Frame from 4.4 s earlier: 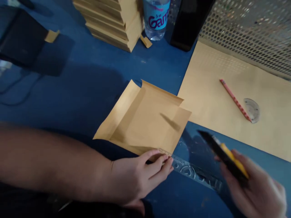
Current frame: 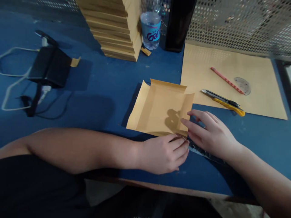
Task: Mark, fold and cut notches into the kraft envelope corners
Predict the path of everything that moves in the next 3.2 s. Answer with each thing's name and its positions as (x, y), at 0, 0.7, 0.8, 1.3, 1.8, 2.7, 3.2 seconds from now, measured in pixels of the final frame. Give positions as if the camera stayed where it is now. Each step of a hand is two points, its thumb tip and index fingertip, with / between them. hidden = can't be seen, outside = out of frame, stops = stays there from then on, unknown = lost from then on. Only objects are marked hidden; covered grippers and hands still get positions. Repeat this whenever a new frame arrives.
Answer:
kraft envelope with folded flaps: (161, 109) (161, 110) (160, 109) (164, 118) (154, 129) (153, 142) (151, 145)
clear plastic stencil ruler: (204, 154) (204, 149) (203, 148) (205, 149) (201, 139) (199, 132) (197, 132)
left hand: (181, 166)/(187, 150) (158, 82)/(162, 72) (157, 85)/(161, 73) (153, 92)/(167, 81) (127, 112)/(152, 93) (167, 146)/(178, 145) (165, 157)/(177, 137)
right hand: (190, 128)/(182, 122) (217, 159)/(217, 151) (215, 158)/(216, 151) (220, 162)/(225, 157) (219, 154)/(209, 145) (208, 138)/(202, 135) (207, 138)/(201, 135)

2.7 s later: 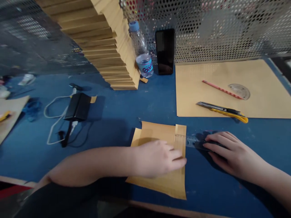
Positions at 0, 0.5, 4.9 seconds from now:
left hand: (170, 163)/(181, 161) (170, 175)/(179, 152) (171, 178)/(178, 150)

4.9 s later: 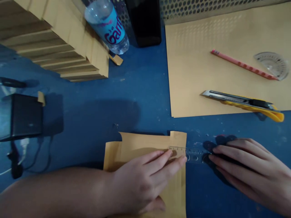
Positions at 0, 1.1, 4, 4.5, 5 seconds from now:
yellow utility knife: (243, 104) (244, 137) hidden hidden (230, 94)
left hand: (169, 205)/(177, 164) (169, 210)/(181, 160) (170, 184)/(180, 165) (175, 198)/(180, 164) (173, 202)/(179, 166)
right hand: (221, 165)/(207, 160) (244, 133)/(241, 127) unknown

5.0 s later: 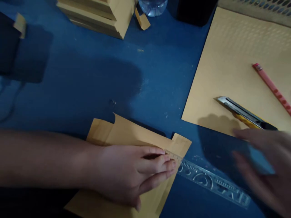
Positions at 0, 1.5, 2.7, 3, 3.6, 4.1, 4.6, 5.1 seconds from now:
left hand: (149, 208)/(168, 172) (160, 190)/(174, 161) (158, 166)/(180, 157) (158, 170)/(179, 162) (159, 162)/(178, 156) (173, 198)/(193, 191) (125, 105)/(127, 94) (144, 62)/(145, 31)
right hand: (221, 150)/(216, 130) (205, 147)/(209, 140) (184, 157)/(177, 153) (182, 159)/(176, 152) (187, 165)/(183, 159) (187, 180)/(185, 163) (194, 161)/(192, 153) (182, 166)/(175, 164)

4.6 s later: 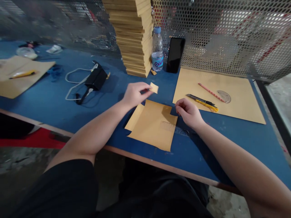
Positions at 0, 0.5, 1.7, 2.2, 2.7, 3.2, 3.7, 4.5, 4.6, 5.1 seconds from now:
kraft envelope with folded flaps: (152, 125) (152, 125) (152, 125) (152, 125) (152, 125) (153, 126) (164, 114) (168, 112) (168, 110) (169, 108)
clear plastic stencil ruler: (183, 130) (183, 130) (183, 130) (183, 130) (183, 130) (186, 126) (194, 122) (196, 125) (195, 127) (197, 125)
small kraft paper corner piece: (154, 88) (157, 76) hidden (131, 86) (142, 81) (153, 76) stops
left hand: (152, 92)/(152, 91) (155, 84)/(155, 76) (113, 93)/(108, 88) (133, 91)/(130, 85) (163, 82)/(162, 77) (167, 109)/(169, 109) (172, 95)/(172, 96) (173, 92)/(173, 94) (176, 91)/(176, 93) (186, 122)/(188, 122)
right hand: (176, 107)/(175, 107) (173, 113)/(171, 115) (171, 120)/(171, 122) (168, 120)/(169, 121) (170, 120)/(171, 123) (180, 131)/(178, 127) (188, 128)/(182, 120) (196, 129)/(187, 125) (196, 130)/(186, 126) (196, 132)/(190, 127)

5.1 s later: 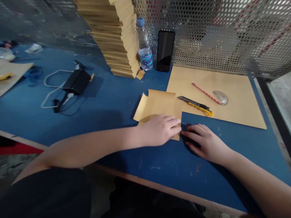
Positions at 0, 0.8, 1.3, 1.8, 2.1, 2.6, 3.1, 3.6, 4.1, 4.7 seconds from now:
left hand: (176, 130)/(178, 128) (167, 136)/(175, 137) (163, 135)/(175, 137) stops
right hand: (188, 140)/(181, 134) (188, 140)/(186, 136) (189, 140)/(186, 133) stops

